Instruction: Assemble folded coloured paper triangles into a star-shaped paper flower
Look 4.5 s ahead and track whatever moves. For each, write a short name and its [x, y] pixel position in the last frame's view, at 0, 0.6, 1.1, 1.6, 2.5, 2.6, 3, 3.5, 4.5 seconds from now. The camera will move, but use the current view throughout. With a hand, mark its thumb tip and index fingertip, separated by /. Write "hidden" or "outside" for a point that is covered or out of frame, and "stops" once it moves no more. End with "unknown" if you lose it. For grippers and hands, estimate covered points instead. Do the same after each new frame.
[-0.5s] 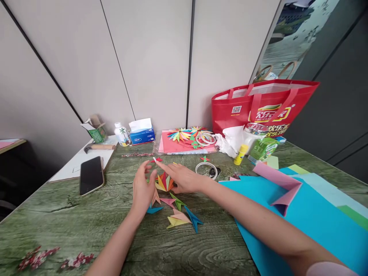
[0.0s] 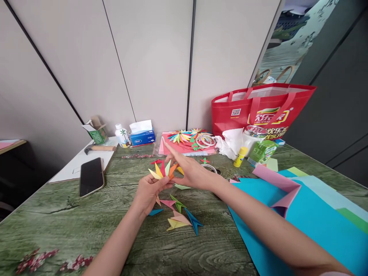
fan of joined multicoloured paper triangles: [164, 172] [166, 176] [167, 176] [168, 178] [165, 171] [165, 171] [165, 170] [165, 171] [165, 177]
small piece of white tape: [163, 139] hidden hidden hidden [174, 175] [174, 175] [174, 175] [176, 173] [180, 168]
left hand: [170, 178]/[168, 174] [175, 182]/[172, 181] [177, 183]/[176, 182] [178, 183]/[178, 182] [171, 176]/[173, 176] [171, 176]/[174, 176] [172, 176]/[174, 176] [171, 177]/[173, 175] [173, 181]/[172, 182]
right hand: [172, 180]/[167, 144] [174, 180]/[178, 150] [173, 178]/[176, 153] [174, 174]/[178, 150] [175, 175]/[178, 177] [175, 174]/[178, 177] [175, 174]/[178, 177] [173, 177]/[177, 174] [175, 180]/[175, 169]

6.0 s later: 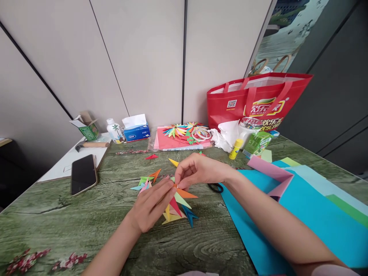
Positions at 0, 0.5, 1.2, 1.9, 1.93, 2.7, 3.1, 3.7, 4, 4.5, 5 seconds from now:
fan of joined multicoloured paper triangles: [177, 199] [177, 201] [177, 200] [177, 200] [177, 200] [158, 172] stops
left hand: [163, 198]/[179, 189] [163, 201]/[181, 191] [164, 202]/[180, 191] [164, 199]/[180, 189] [164, 199]/[180, 189] [168, 177]/[165, 177] [167, 174]/[167, 172] [168, 175]/[167, 174] stops
right hand: [181, 190]/[179, 187] [179, 188]/[182, 190] [178, 184]/[176, 185] [177, 183]/[175, 184] [177, 184]/[175, 184] [168, 176]/[171, 177] [169, 172]/[168, 175] [172, 171]/[170, 172] [170, 173]/[170, 173] [171, 172]/[170, 175] [171, 172]/[171, 178]

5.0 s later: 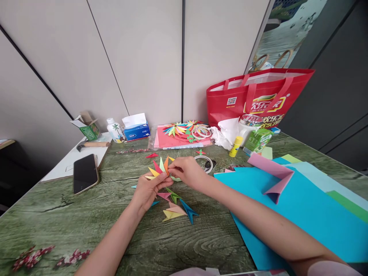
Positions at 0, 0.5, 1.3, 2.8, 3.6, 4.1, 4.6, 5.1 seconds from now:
right hand: [170, 171]/[171, 176] [172, 171]/[171, 175] [174, 172]/[171, 173] [173, 179]/[171, 179] [174, 180]/[173, 182] [176, 176]/[172, 177] stops

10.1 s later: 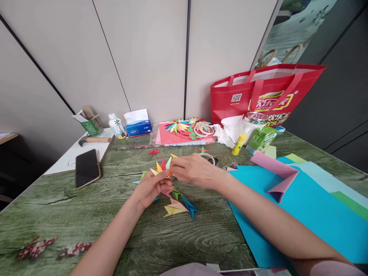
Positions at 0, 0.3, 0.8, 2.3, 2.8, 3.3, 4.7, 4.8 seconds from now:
fan of joined multicoloured paper triangles: [162, 167] [162, 167] [160, 164] [136, 156] [139, 155] [133, 155] [150, 160] [151, 161]
left hand: [171, 172]/[170, 176] [169, 171]/[170, 175] [169, 170]/[170, 172] [145, 158]/[145, 156] [148, 158]/[148, 156] [140, 156]/[139, 156] [161, 165]/[160, 165] [162, 165]/[160, 164]
right hand: [174, 174]/[175, 173] [176, 170]/[175, 173] [174, 168]/[174, 165] [175, 169]/[168, 171] [164, 174]/[156, 173] [155, 173]/[145, 176] [172, 164]/[170, 162] [172, 163]/[171, 157]

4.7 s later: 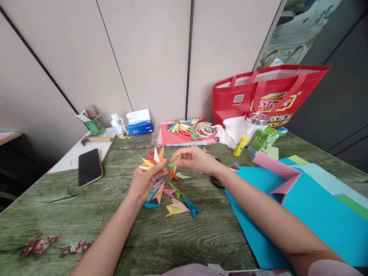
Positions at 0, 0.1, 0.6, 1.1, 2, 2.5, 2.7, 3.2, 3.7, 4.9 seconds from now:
peach folded paper triangle: [158, 193] [158, 193] [158, 193] [158, 193] [169, 173] [168, 170] [168, 169] [174, 159] [171, 159] [169, 158]
green folded paper triangle: [175, 163] [175, 159] [179, 169] hidden hidden hidden hidden hidden hidden hidden
right hand: [174, 164]/[172, 162] [174, 163]/[173, 157] [171, 163]/[168, 161] [165, 187]/[161, 187] [171, 173]/[175, 170] [168, 165]/[169, 162] [166, 166]/[165, 164] [171, 168]/[171, 156] [171, 159]/[170, 153] [169, 161]/[169, 155]

